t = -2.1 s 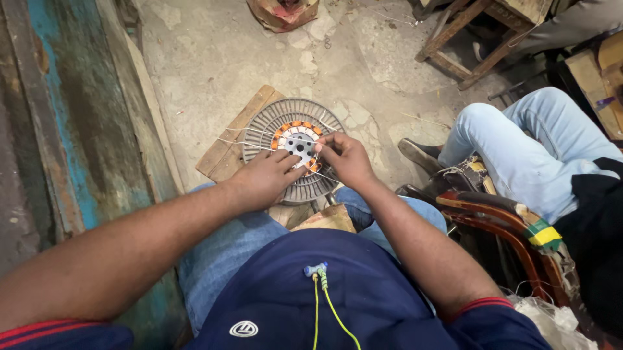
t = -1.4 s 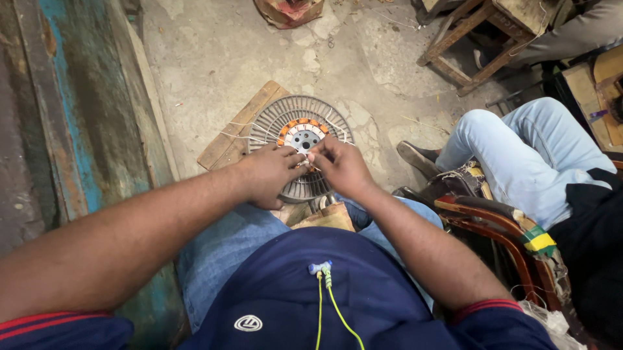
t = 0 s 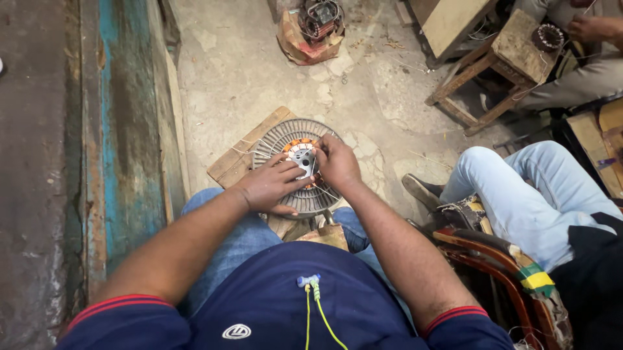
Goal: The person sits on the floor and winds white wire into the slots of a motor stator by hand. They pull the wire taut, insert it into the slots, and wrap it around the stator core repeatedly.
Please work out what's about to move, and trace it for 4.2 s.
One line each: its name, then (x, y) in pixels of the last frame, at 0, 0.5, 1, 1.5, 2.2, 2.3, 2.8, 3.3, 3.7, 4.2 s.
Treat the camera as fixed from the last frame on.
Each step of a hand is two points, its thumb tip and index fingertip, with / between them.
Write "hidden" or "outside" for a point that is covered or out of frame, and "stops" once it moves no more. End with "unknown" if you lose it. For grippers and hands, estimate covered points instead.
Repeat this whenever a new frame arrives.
white wire: (320, 187) (323, 190) (327, 195) (324, 197) (373, 212) (345, 193) (332, 199) (368, 217) (337, 192) (362, 201)
left hand: (294, 215)/(313, 179) (305, 196)/(315, 180) (306, 194)/(314, 179) (309, 195)/(316, 180) stops
right hand: (314, 150)/(320, 148) (322, 161)/(335, 139) (322, 202)/(331, 194) (324, 202)/(327, 197) (414, 191)/(421, 171) (357, 200)/(362, 177) (337, 212)/(338, 203) (612, 290)/outside (331, 198)/(337, 183) (450, 246)/(446, 229)

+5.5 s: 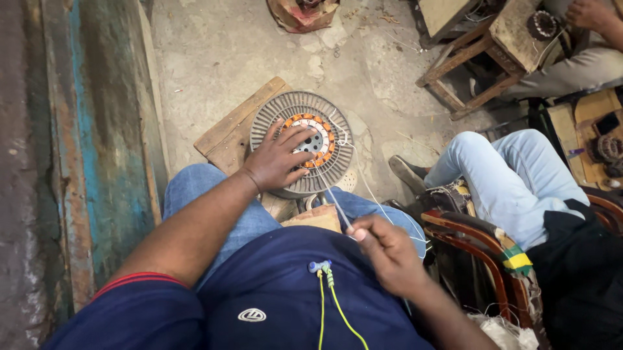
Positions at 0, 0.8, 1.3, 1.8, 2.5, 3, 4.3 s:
white wire: (336, 204) (350, 203) (346, 207) (335, 203) (337, 197) (338, 199) (342, 209)
left hand: (305, 174)/(312, 157) (306, 174)/(315, 158) (305, 174)/(306, 164) (307, 175)/(307, 161) (309, 157)/(308, 150) (308, 150)/(307, 146) (308, 158)/(305, 154)
right hand: (357, 235)/(350, 235) (378, 234)/(369, 232) (367, 242)/(353, 240) (359, 236)/(343, 235) (356, 235)/(338, 221) (353, 237)/(336, 217) (349, 143)/(353, 128)

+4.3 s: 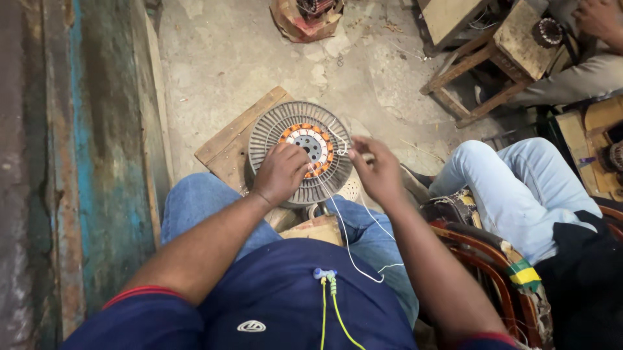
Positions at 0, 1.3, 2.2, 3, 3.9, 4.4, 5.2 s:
white wire: (343, 219) (342, 232) (344, 233) (342, 235) (345, 235) (346, 235) (342, 223)
right hand: (350, 153)/(354, 138) (355, 155)/(349, 149) (339, 142)/(330, 141) (330, 145)/(320, 143) (336, 141)/(328, 138) (331, 149)/(324, 147) (323, 183)/(324, 163)

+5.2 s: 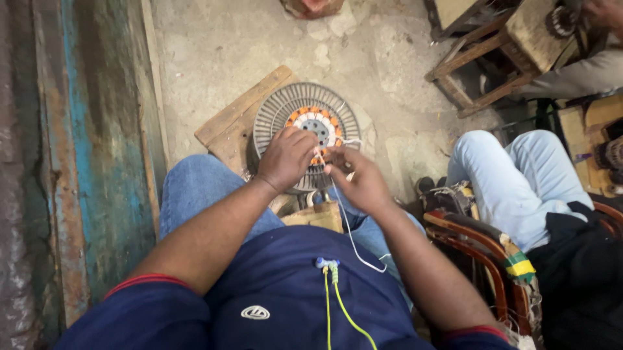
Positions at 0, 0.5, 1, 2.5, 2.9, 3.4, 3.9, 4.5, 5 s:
white wire: (344, 211) (346, 205) (372, 168) (329, 147) (337, 186) (352, 201) (344, 202) (336, 190) (375, 213)
right hand: (326, 170)/(329, 149) (328, 157)/(334, 150) (434, 197)/(430, 186) (327, 178)/(326, 172) (382, 233)/(379, 236) (446, 325)/(448, 330) (437, 297)/(445, 300) (344, 215)/(346, 196) (436, 298)/(425, 289)

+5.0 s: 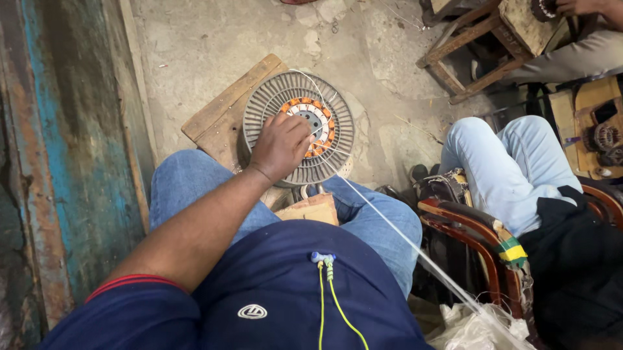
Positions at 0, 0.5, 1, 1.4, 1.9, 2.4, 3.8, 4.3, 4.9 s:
white wire: (370, 204) (372, 212) (353, 223) (334, 195) (316, 164) (339, 180) (325, 149) (335, 162) (340, 144)
right hand: (432, 287)/(421, 278) (433, 305)/(427, 286) (442, 332)/(441, 307) (367, 221)/(368, 204) (313, 173)/(320, 170) (367, 209)/(368, 207) (322, 161)/(330, 159) (377, 189)/(378, 183) (354, 147)/(355, 140)

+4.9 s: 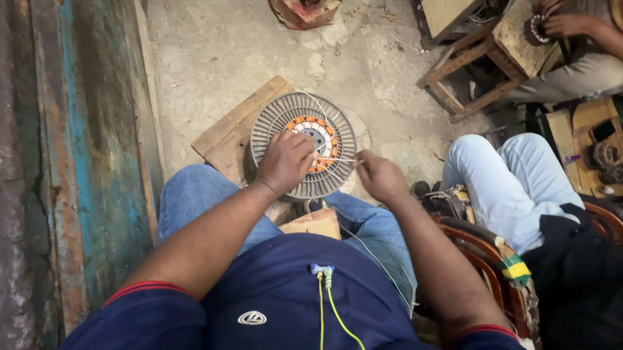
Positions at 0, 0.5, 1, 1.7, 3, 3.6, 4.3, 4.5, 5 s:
white wire: (343, 160) (346, 126) (347, 147) (343, 160) (342, 166) (328, 172) (332, 168) (328, 168) (331, 176)
right hand: (356, 163)/(358, 156) (404, 67)/(414, 51) (388, 139)/(393, 123) (390, 202)/(391, 195) (360, 174)/(361, 171) (337, 176)/(338, 167) (345, 181)/(346, 168) (333, 176)/(336, 171) (343, 187)/(349, 168)

